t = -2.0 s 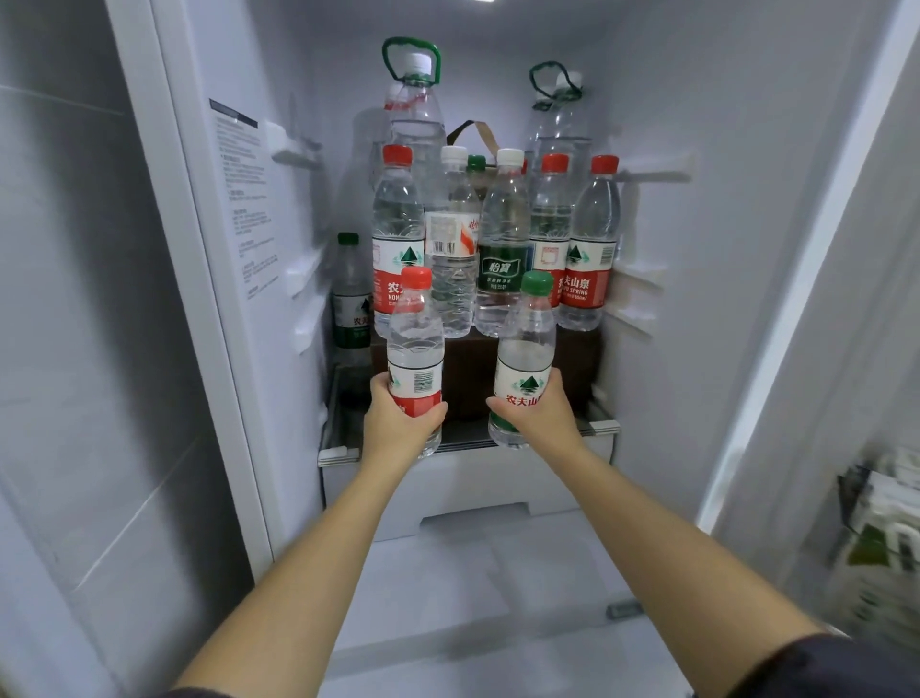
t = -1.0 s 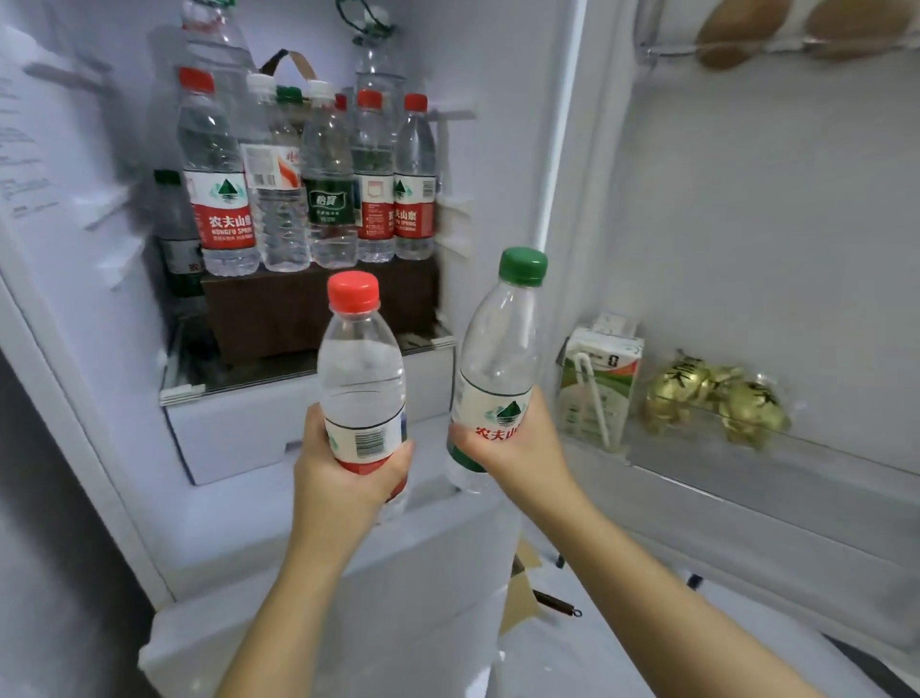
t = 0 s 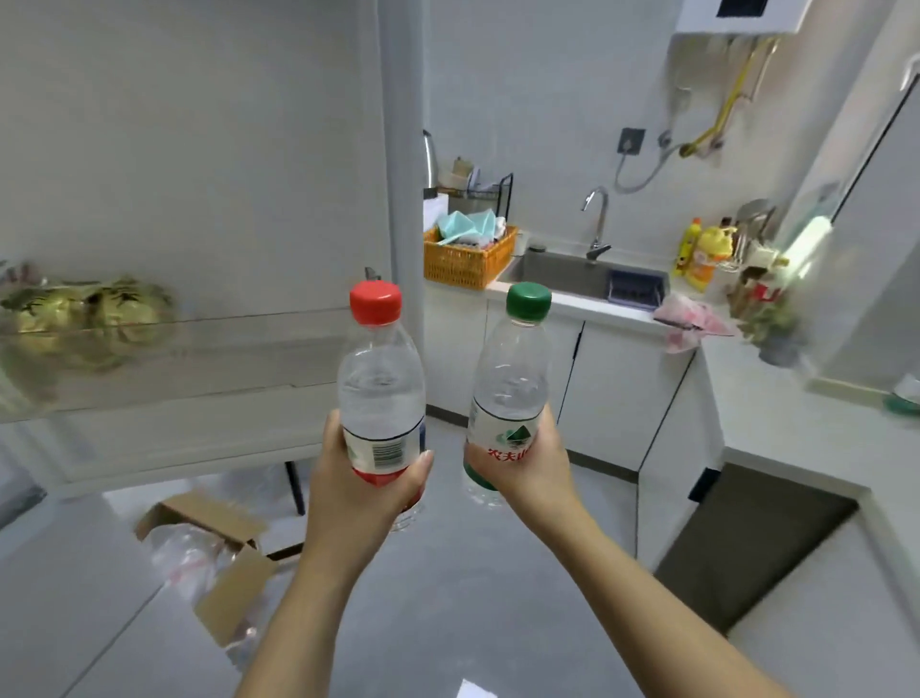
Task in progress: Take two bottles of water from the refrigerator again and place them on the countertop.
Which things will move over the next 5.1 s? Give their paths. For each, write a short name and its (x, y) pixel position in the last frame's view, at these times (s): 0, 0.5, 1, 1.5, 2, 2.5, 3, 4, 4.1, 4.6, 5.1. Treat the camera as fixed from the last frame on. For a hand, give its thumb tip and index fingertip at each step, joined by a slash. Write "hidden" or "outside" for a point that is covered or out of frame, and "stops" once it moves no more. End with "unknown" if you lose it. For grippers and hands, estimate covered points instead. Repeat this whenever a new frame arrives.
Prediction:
red-capped water bottle: (382, 406) (554, 330) (705, 329) (873, 345) (867, 325) (842, 351) (845, 361) (862, 369) (862, 368) (853, 368) (852, 370)
green-capped water bottle: (509, 396) (643, 358) (781, 368) outside outside (904, 384) (904, 400) (896, 388) (895, 387) (889, 377) (889, 377)
left hand: (432, 465)/(390, 425) (570, 390)/(547, 346) (709, 384)/(682, 348) (861, 403)/(833, 364) (854, 377)/(845, 347) (829, 399)/(822, 372) (836, 407)/(824, 383) (848, 408)/(826, 401) (847, 407)/(827, 400) (839, 406)/(813, 397) (837, 407)/(807, 411)
right hand: (462, 446)/(495, 407) (601, 394)/(629, 373) (733, 394)/(759, 375) (876, 414)/(915, 396) (882, 391)/(918, 380) (865, 407)/(893, 402) (863, 422)/(884, 419) (861, 425)/(890, 421) (861, 424)/(887, 423) (861, 416)/(882, 416) (871, 415)/(889, 423)

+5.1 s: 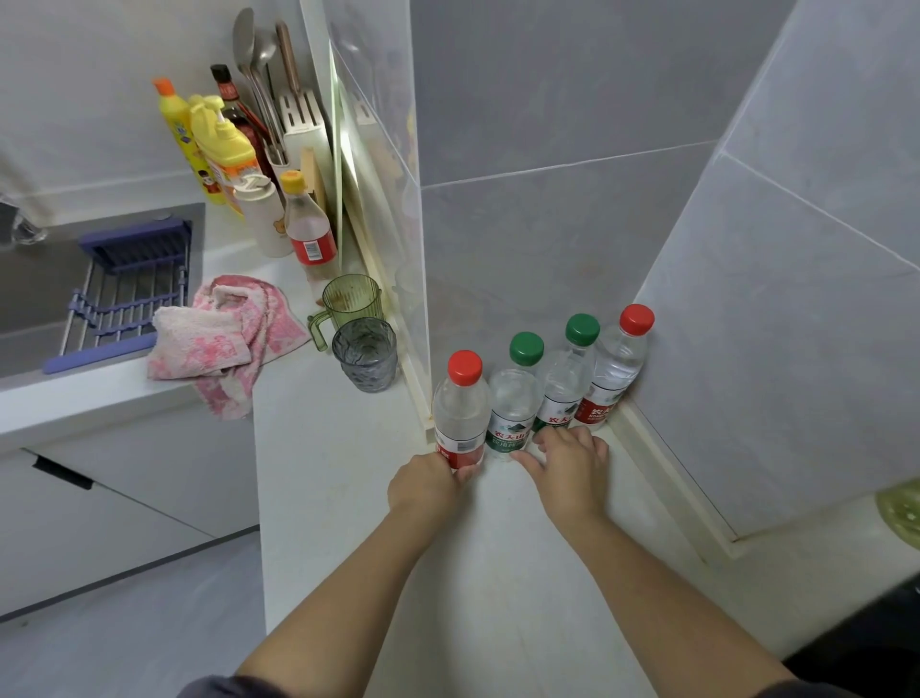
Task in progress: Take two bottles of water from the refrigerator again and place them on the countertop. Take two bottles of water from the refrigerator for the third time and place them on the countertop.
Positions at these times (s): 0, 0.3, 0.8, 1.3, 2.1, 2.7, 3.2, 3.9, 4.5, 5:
left hand: (471, 460)/(440, 475) (470, 461)/(440, 482) (472, 458)/(444, 476) (470, 466)/(444, 484) outside unknown
right hand: (515, 453)/(538, 451) (509, 454)/(552, 467) (501, 445)/(541, 431) (518, 461)/(552, 457) outside unknown

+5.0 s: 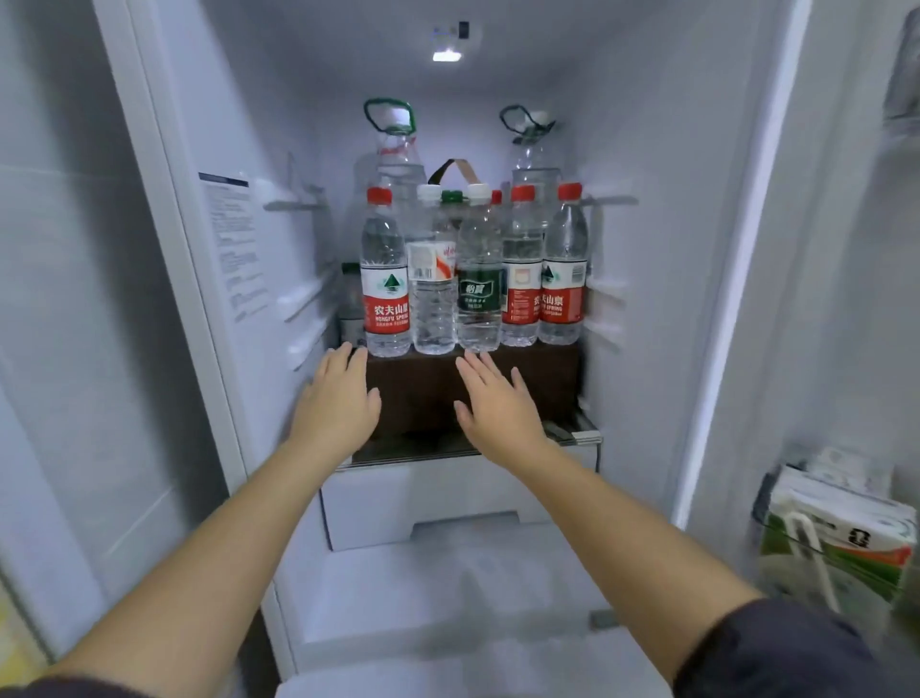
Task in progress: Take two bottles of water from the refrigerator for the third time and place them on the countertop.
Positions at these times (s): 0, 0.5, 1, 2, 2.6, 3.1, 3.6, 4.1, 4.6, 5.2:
green-capped water bottle: (351, 305) (351, 305) (357, 312) (352, 317) (354, 340) (463, 372) (481, 366) (484, 368) (497, 374) (502, 501)
red-capped water bottle: (384, 273) (384, 273) (384, 273) (384, 273) (384, 273) (384, 273) (384, 273) (382, 276) (417, 378) (431, 512)
left hand: (372, 384)/(357, 343) (352, 277)/(340, 265) (366, 256)/(368, 267) (350, 302)/(350, 297) (368, 268)/(363, 269) (466, 311)/(453, 288) (406, 318)/(347, 290) (410, 322)/(368, 310) (440, 432)/(404, 401) (453, 572)/(418, 531)
right hand: (459, 400)/(460, 356) (468, 361)/(447, 352) (471, 359)/(448, 351) (476, 365)/(449, 354) (447, 387)/(446, 348) (450, 397)/(471, 365) (466, 392)/(496, 362) (469, 411)/(495, 378) (478, 411)/(511, 376) (480, 549)/(510, 511)

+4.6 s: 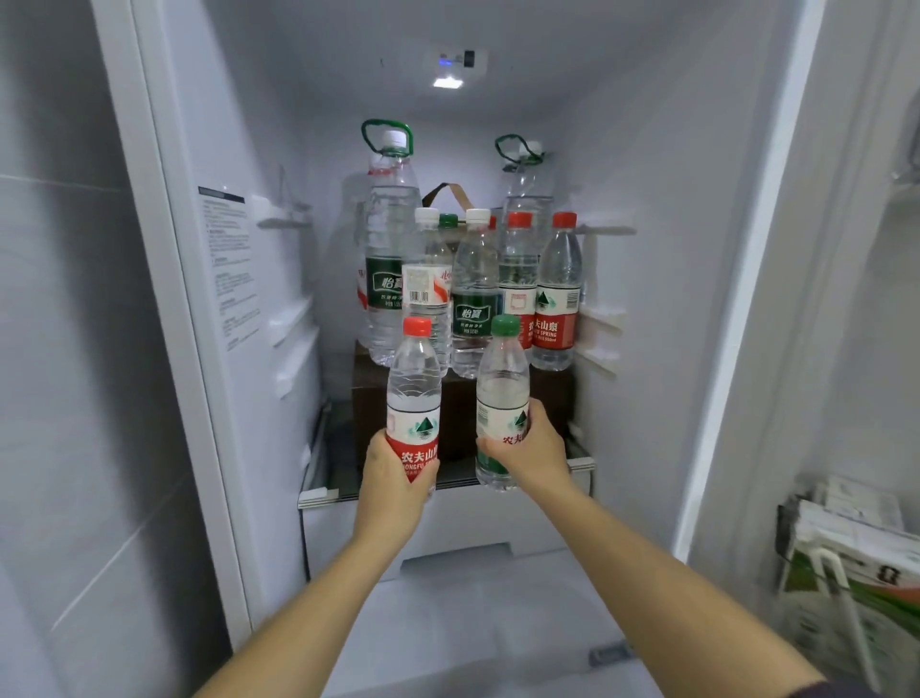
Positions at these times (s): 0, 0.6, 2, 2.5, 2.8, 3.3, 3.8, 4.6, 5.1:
green-capped water bottle: (503, 403) (506, 537) (519, 550) (686, 684) outside hidden hidden hidden hidden
red-capped water bottle: (414, 406) (428, 551) (418, 552) (561, 670) outside hidden hidden hidden hidden
left hand: (436, 462)/(397, 430) (450, 615)/(411, 570) (457, 604)/(428, 562) outside/(544, 665) outside unknown
right hand: (475, 440)/(508, 403) (479, 589)/(509, 546) (482, 580)/(507, 546) outside/(665, 681) outside unknown

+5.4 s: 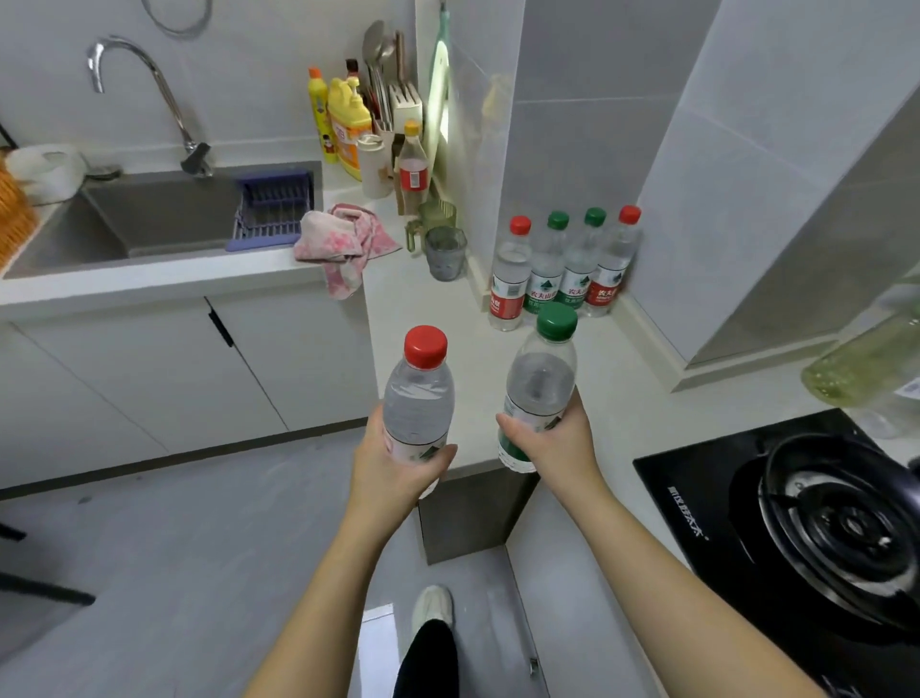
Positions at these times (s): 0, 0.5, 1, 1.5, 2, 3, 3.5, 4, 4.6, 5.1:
green-capped water bottle: (538, 387) (529, 327) (527, 313) (536, 314) (606, 298) (633, 284) stops
red-capped water bottle: (418, 403) (451, 332) (459, 326) (462, 331) (539, 317) (590, 303) stops
left hand: (452, 449)/(420, 411) (471, 366)/(446, 331) (478, 355)/(456, 326) (473, 366)/(460, 340) (546, 346)/(532, 323) (588, 330)/(564, 321) (588, 333)/(564, 324) (582, 337)/(553, 326) (504, 315)/(489, 324) (499, 321)/(486, 329)
right hand: (495, 418)/(528, 384) (507, 364)/(533, 342) (505, 348)/(531, 329) (513, 363)/(536, 342) (573, 346)/(599, 325) (610, 337)/(632, 328) (608, 335)/(625, 327) (607, 337)/(628, 328) (572, 328)/(621, 329) (571, 332)/(623, 323)

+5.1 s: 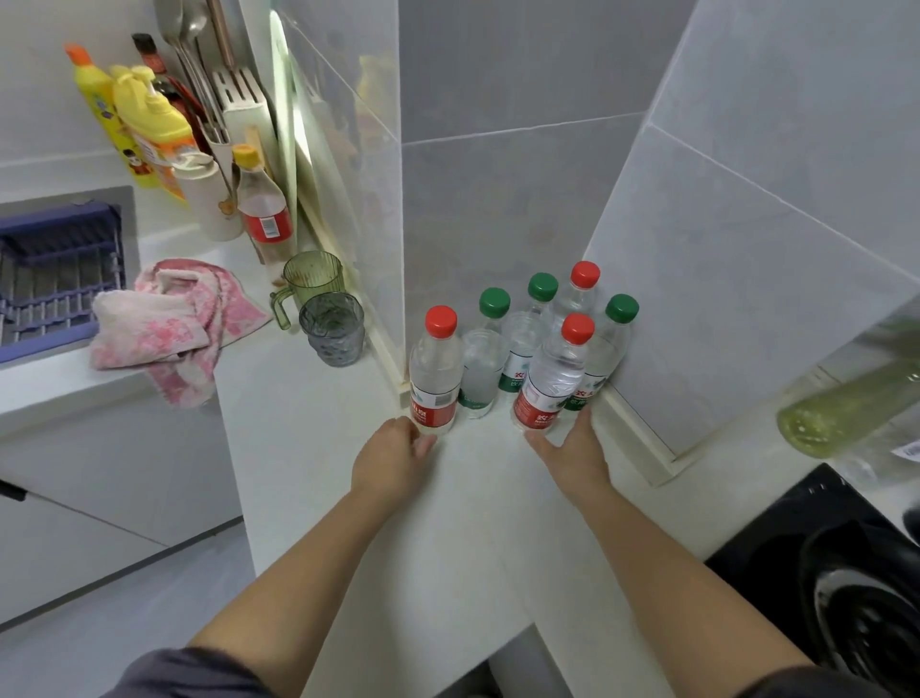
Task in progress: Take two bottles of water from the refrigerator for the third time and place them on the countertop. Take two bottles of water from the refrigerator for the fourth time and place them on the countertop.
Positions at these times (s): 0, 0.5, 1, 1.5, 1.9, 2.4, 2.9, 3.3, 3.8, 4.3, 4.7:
left hand: (429, 431)/(412, 442) (413, 581)/(357, 509) outside unknown
right hand: (526, 430)/(586, 402) (492, 550)/(507, 467) outside/(344, 685) unknown

